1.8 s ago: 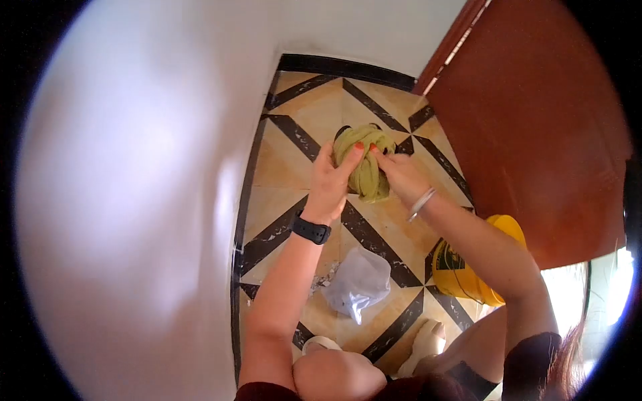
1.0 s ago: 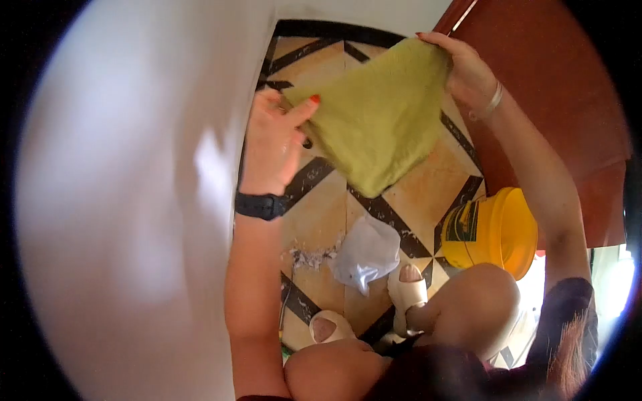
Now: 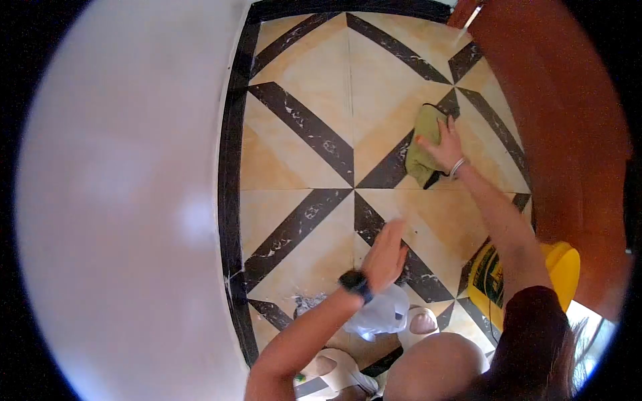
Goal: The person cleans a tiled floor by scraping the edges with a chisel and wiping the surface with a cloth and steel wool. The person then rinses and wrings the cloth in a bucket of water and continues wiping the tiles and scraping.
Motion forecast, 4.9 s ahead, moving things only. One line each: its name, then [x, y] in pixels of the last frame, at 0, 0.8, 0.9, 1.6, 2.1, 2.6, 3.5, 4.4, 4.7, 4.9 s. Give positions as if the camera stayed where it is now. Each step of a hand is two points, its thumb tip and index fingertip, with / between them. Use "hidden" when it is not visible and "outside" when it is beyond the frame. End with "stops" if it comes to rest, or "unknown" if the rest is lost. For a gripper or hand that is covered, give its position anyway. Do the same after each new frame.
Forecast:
green cloth with black trim: [426, 145] [281, 283] [281, 247] [239, 246] [306, 234] [294, 226] [352, 275] [498, 164] [459, 95] [500, 111]
left hand: [401, 246]/[399, 221] [278, 383]/[276, 376] [280, 387]/[278, 381] [277, 388]/[276, 381] [293, 384]/[285, 373] [293, 345]/[286, 334] [369, 347]/[376, 334] [381, 271]/[349, 224] stops
right hand: [419, 139]/[439, 120] [272, 273]/[261, 265] [266, 221]/[263, 211] [239, 235]/[239, 221] [307, 233]/[291, 218] [306, 241]/[291, 234] [348, 284]/[341, 284] [502, 160]/[510, 157] [454, 91]/[452, 80] [495, 110]/[495, 98]

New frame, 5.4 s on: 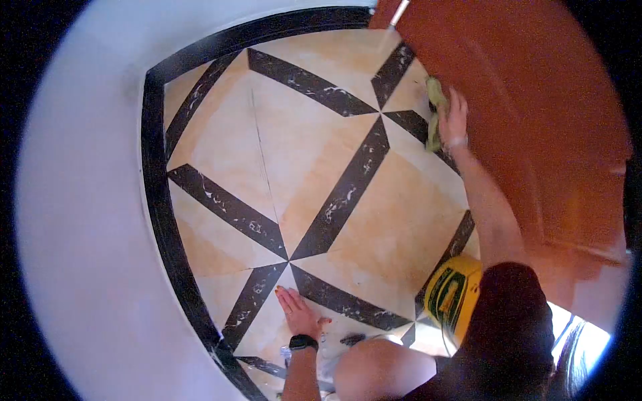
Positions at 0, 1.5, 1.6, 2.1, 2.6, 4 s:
green cloth with black trim: [434, 115] [321, 273] [315, 282] [335, 312] [359, 304] [421, 343]
yellow bucket: [456, 296] [456, 296] [456, 296] [456, 296] [456, 296] [391, 336]
left hand: [331, 318]/[290, 291] [269, 340]/[264, 327] [257, 344]/[254, 328] [280, 376]/[278, 369] outside/[299, 396] [360, 398]/[359, 387]
right hand: [441, 112]/[447, 94] [328, 307]/[314, 291] [322, 317]/[307, 303] [352, 335]/[338, 328] [374, 328]/[360, 324] [442, 333]/[441, 320]

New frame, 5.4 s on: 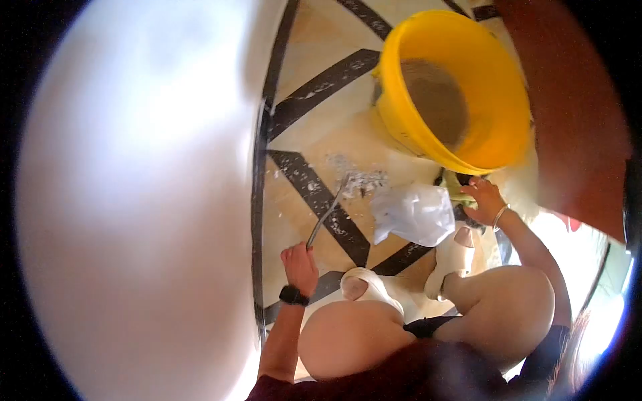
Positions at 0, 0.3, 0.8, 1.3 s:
chisel with green and yellow handle: [315, 231] [366, 194] [472, 118] [566, 171]
left hand: [309, 250]/[307, 247] [370, 238]/[371, 226] [485, 106]/[479, 119] [582, 193]/[570, 173]
right hand: [472, 208]/[463, 191] [509, 203]/[506, 194] [532, 216]/[530, 209] [569, 159]/[561, 161]

